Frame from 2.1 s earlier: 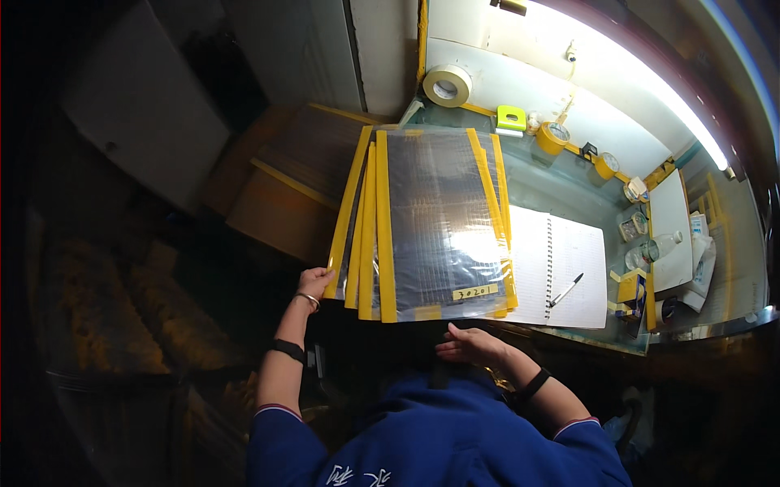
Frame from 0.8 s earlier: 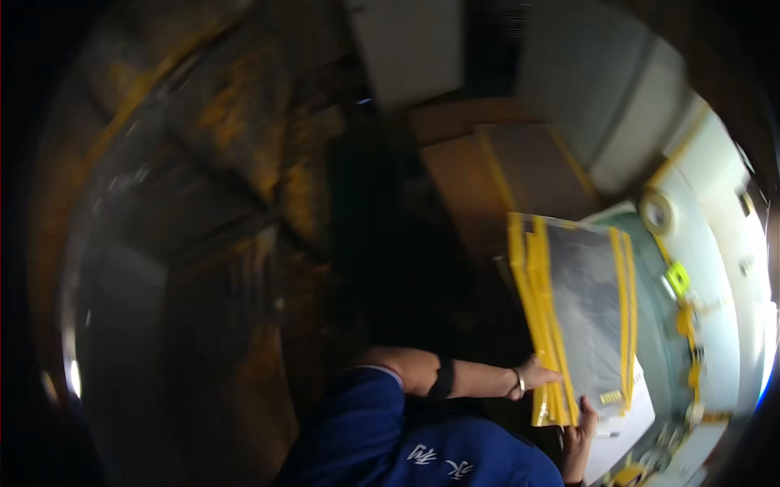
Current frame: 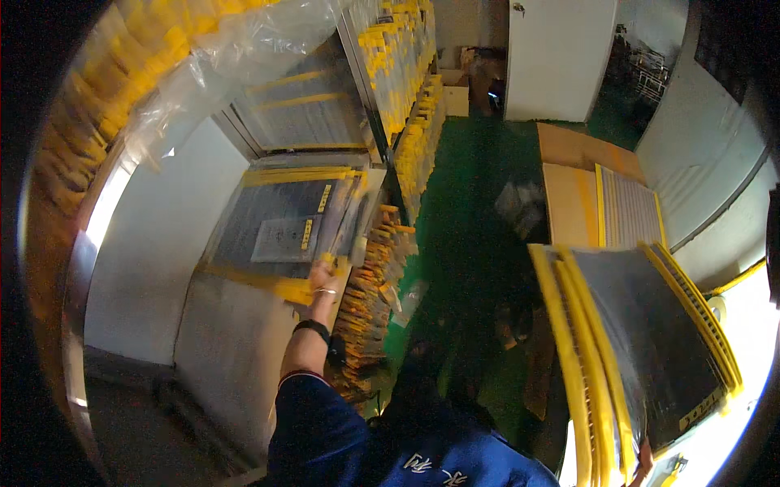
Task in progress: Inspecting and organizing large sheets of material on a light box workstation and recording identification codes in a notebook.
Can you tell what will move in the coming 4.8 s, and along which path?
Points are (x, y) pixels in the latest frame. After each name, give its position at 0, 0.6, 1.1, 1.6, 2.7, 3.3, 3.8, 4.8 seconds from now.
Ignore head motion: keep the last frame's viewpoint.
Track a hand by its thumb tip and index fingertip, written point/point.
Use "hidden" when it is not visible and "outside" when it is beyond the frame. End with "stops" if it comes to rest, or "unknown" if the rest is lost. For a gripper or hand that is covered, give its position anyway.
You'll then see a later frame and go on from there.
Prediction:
stack of yellow-edged film sleeves: (640, 356) (450, 263) (305, 229) (262, 242) hidden hidden hidden hidden
yellow-edged film sleeve labeled 30206: (630, 212) (630, 212) (630, 212) (630, 212) (630, 212) (634, 245) (634, 235) (599, 383)
small patterned film sheet: (284, 240) (292, 244) (172, 311) (195, 366) hidden hidden hidden hidden
left hand: (332, 269)/(328, 270) (320, 266)/(317, 262) (158, 348)/(153, 347) (174, 411)/(171, 408) (441, 222)/(441, 211) (602, 267)/(595, 272) (606, 248)/(606, 252) (571, 317)/(579, 301)
right hand: (586, 458)/(607, 433) (556, 333)/(553, 319) (372, 239)/(368, 234) (295, 248)/(297, 251) (572, 333)/(573, 330) (583, 423)/(583, 427) (584, 410)/(586, 412) outside

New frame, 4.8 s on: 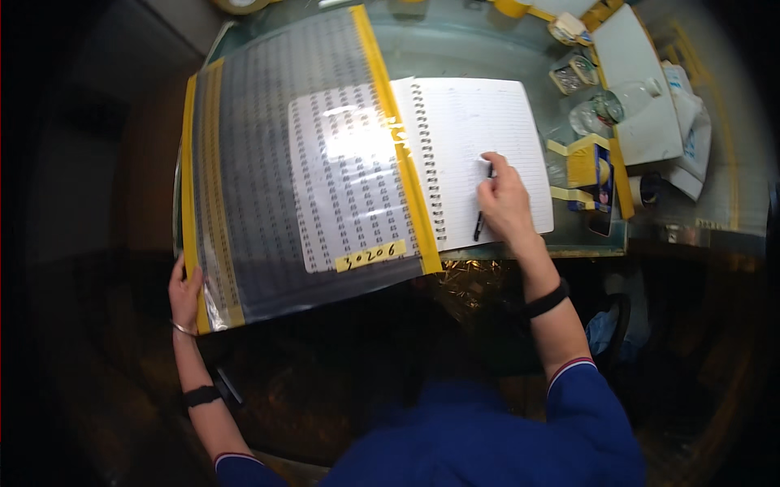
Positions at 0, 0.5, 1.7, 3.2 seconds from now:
yellow-edged film sleeve labeled 30206: (299, 170) (316, 178) stops
black and white pen: (484, 202) (541, 243) (507, 263) (518, 253)
left hand: (197, 268)/(190, 250) (458, 286)/(467, 266) (527, 304)/(530, 275) (467, 262)/(472, 239)
right hand: (487, 182)/(488, 157) (547, 223)/(507, 212) (484, 233)/(490, 229) (485, 232)/(489, 231)

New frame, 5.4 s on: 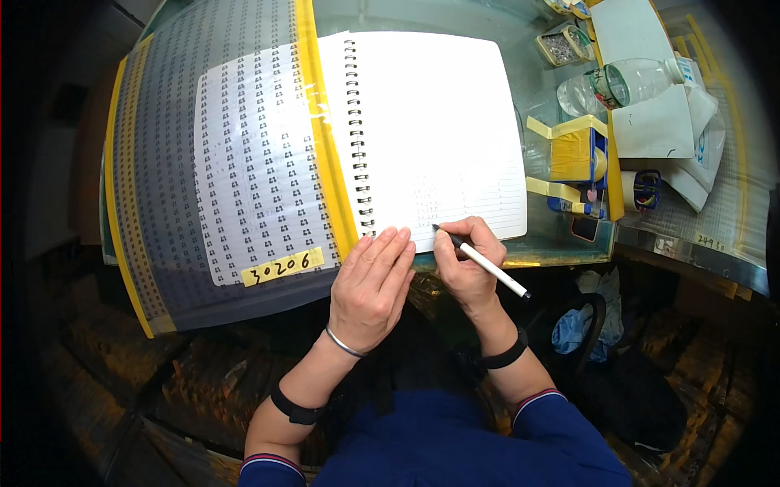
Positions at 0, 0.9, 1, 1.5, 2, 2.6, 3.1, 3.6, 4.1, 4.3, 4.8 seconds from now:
yellow-edged film sleeve labeled 30206: (222, 168) (222, 168) (222, 168) (222, 168) (222, 168) (222, 168) (222, 168) (216, 132) (228, 123) (211, 145) (176, 372)
open spiral notebook: (358, 146) (358, 146) (358, 146) (358, 146) (358, 146) (358, 146) (358, 146) (358, 146) (372, 129) (378, 127) (374, 77)
black and white pen: (483, 261) (492, 259) (511, 256) (514, 255) (513, 258) (527, 313) outside (403, 220) (376, 230) stops
left hand: (407, 272)/(411, 244) (406, 271)/(412, 244) (405, 272)/(411, 245) (403, 271)/(410, 246) (402, 272)/(409, 246) (472, 384)/(479, 318) (444, 447)/(452, 384) (156, 252)/(131, 240) (161, 249)/(167, 239) (147, 261)/(148, 245) (249, 453)/(244, 446)
right hand: (441, 233)/(446, 231) (451, 232)/(455, 229) (466, 230)/(469, 227) (471, 229)/(475, 228) (470, 229)/(475, 229) (500, 243)/(494, 232) (390, 342)/(402, 334) (450, 166)/(395, 119) (431, 194)/(457, 150) (433, 177)/(457, 133) (416, 108)/(398, 81)

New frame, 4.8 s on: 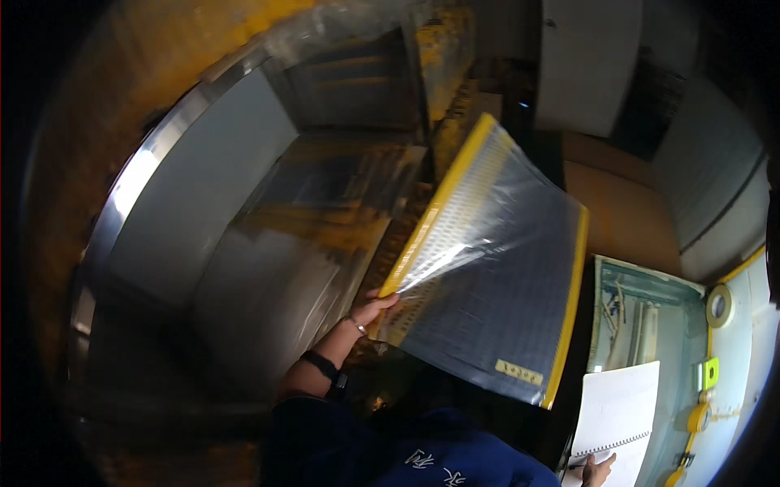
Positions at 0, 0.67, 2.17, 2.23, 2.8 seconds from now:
yellow-edged film sleeve labeled 30206: (487, 268) (273, 263) hidden hidden hidden
open spiral notebook: (612, 438) (605, 435) (603, 443) (602, 440) (597, 416)
left hand: (398, 297)/(401, 293) (256, 326)/(254, 321) (578, 364)/(576, 362) (580, 358)/(578, 355) (596, 358)/(590, 356)
right hand: (586, 461)/(604, 449) (551, 388)/(566, 370) outside outside (529, 475)/(527, 466)

